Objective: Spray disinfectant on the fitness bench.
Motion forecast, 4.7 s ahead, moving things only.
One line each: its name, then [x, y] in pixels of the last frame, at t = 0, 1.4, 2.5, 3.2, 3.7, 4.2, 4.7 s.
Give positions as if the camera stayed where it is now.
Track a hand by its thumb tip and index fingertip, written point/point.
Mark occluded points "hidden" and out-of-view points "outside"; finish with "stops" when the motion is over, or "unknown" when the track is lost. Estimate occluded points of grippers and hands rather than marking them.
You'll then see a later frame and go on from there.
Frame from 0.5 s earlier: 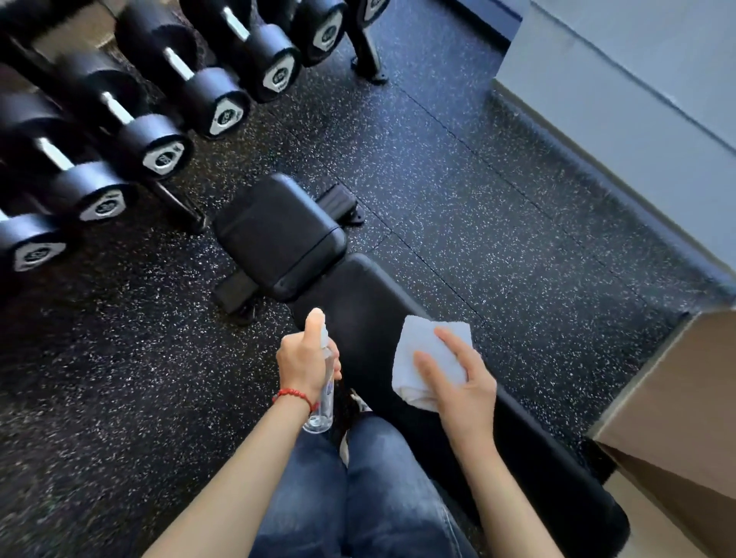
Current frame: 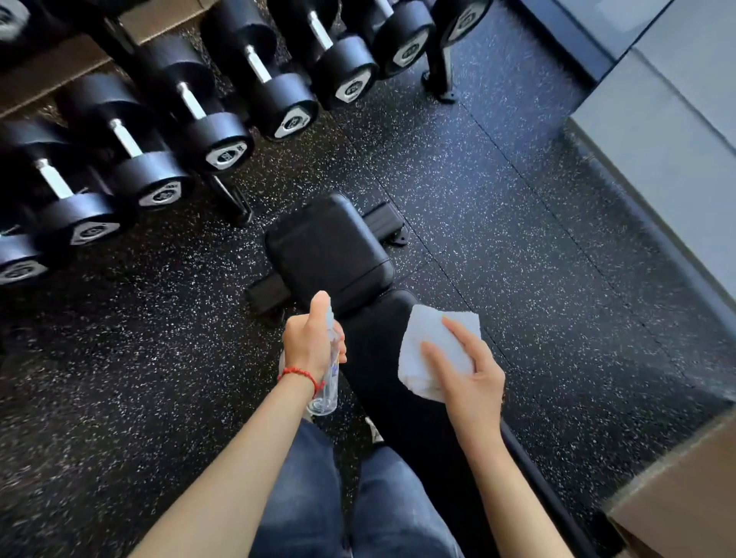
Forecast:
clear spray bottle: [325, 366] outside outside outside outside outside outside
folded white cloth: [436, 351] [54, 181] outside outside outside outside outside
left hand: [326, 294]/[339, 341] outside/[9, 255] outside outside outside outside outside
right hand: [422, 346]/[439, 323] [43, 185]/[28, 158] outside outside outside outside outside

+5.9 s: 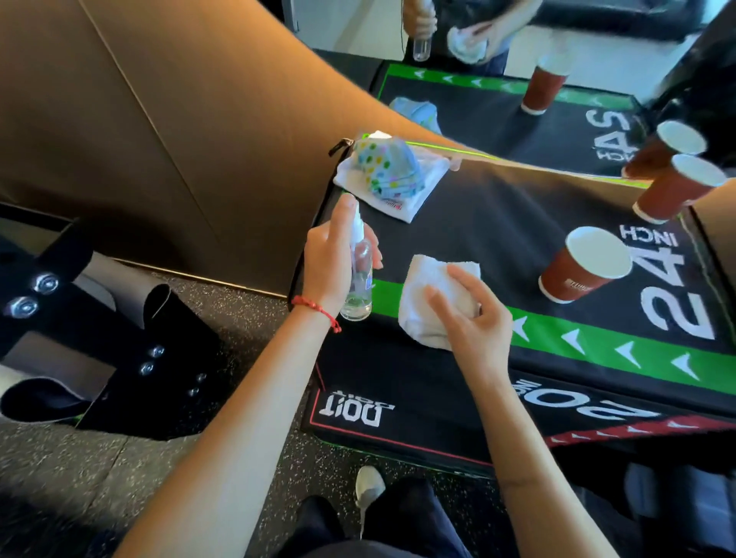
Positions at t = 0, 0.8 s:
clear spray bottle: [358, 267] [369, 251]
folded white cloth: [437, 299] [429, 283]

